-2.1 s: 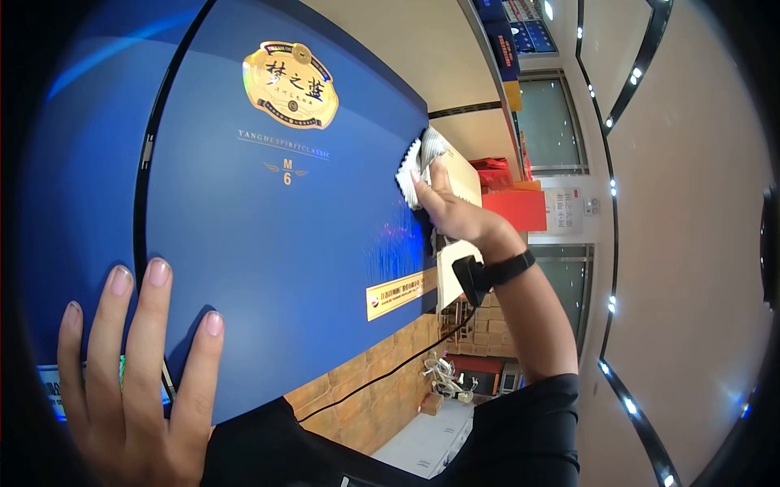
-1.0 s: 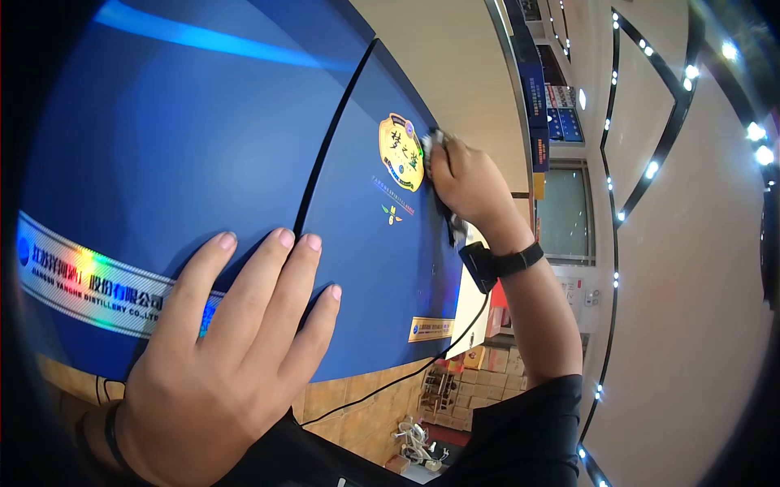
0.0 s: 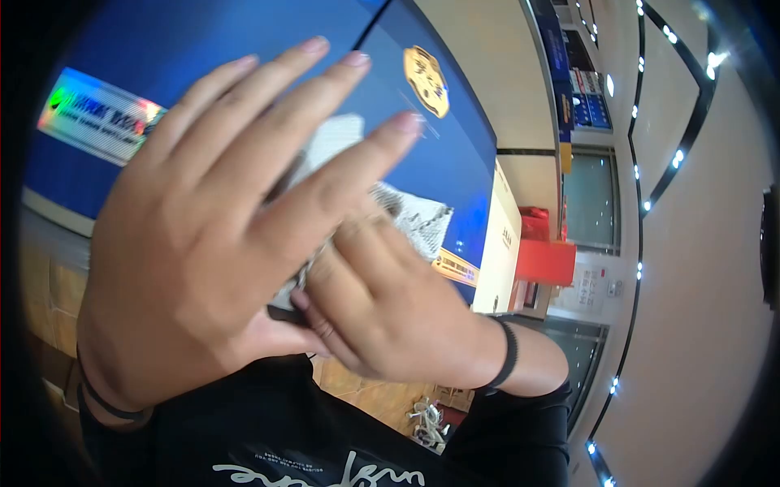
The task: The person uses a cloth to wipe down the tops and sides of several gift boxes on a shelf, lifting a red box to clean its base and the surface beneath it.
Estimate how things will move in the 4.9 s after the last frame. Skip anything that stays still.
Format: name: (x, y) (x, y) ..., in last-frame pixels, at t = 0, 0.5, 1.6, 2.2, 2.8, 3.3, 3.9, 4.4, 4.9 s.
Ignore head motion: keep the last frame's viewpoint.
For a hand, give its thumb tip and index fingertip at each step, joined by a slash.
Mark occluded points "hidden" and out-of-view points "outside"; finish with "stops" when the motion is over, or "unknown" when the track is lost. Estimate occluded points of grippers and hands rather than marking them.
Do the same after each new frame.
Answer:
light grey cleaning cloth: (396, 209) (462, 234) (492, 143) (379, 62) (457, 228) (477, 96) (356, 236) (461, 335) (406, 402)
left hand: (284, 297)/(366, 115) (253, 277)/(333, 170) (296, 253)/(328, 182) (301, 253)/(361, 141) (295, 219)/(320, 152) (287, 203)/(307, 157) (233, 259)/(345, 117) (272, 272)/(334, 210) (375, 438)/(377, 378)
right hand: (313, 293)/(306, 241) (449, 257)/(463, 227) (486, 135)/(492, 132) (374, 97)/(390, 57) (437, 268)/(446, 222) (464, 133)/(467, 108) (343, 297)/(363, 231) (486, 334)/(487, 317) (412, 421)/(420, 402)

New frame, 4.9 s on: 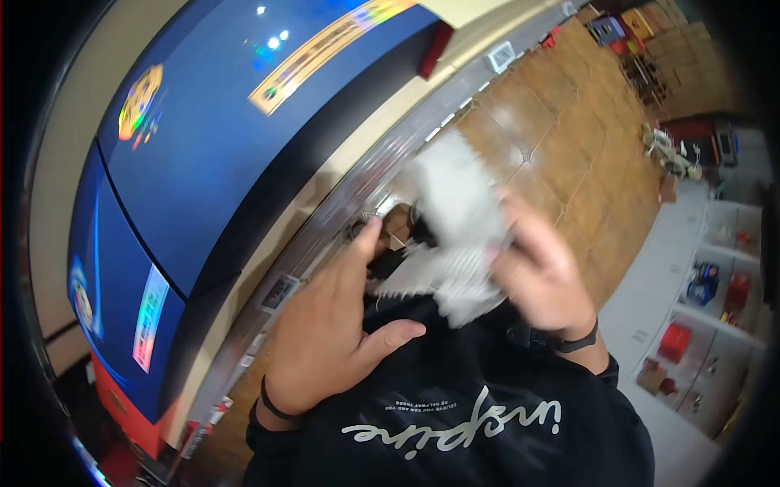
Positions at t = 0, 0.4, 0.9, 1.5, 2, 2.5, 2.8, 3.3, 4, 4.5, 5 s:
light grey cleaning cloth: (448, 231) (457, 220) (540, 161) (545, 11) (493, 45) (524, 149) (618, 202) (621, 197) (619, 191) (628, 189) (644, 209)
left hand: (418, 320)/(378, 237) (438, 262)/(408, 199) (536, 175)/(539, 126) (380, 73)/outside (388, 70)/outside (395, 67)/outside (393, 78)/(360, 2) (388, 78)/(358, 2) (393, 76)/(358, 3) (390, 77)/(363, 1) (616, 164)/outside
right hand: (492, 247)/(476, 213) (517, 245)/(503, 206) (558, 169)/(535, 146) (548, 16)/(546, 10) (500, 50)/(496, 53) (524, 132)/(516, 134) (659, 195)/(660, 190) (673, 257)/(685, 232) (678, 240)/(688, 216) (698, 210)/(700, 197) (667, 234)/(663, 225)

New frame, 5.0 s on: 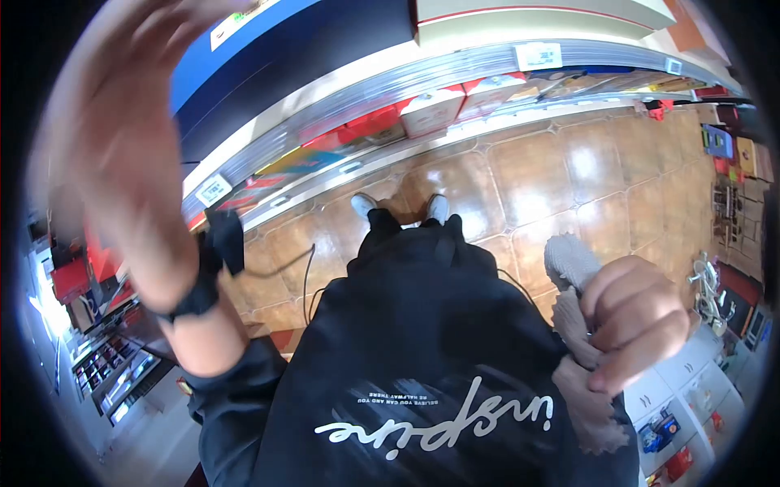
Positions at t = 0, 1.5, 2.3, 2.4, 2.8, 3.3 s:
light grey cleaning cloth: (579, 335) (406, 143) (351, 47) (361, 51) (366, 59) (314, 87)
left hand: (74, 164)/outside (90, 251)/(96, 244) (115, 201)/(115, 191) (115, 198)/(114, 187) (117, 169)/(117, 149) (143, 173)/(132, 136)
right hand: (585, 395)/(588, 379) (406, 155)/(439, 73) (374, 63)/(352, 35) (379, 66)/(359, 41) (362, 54)/(379, 43) (305, 90)/(318, 71)

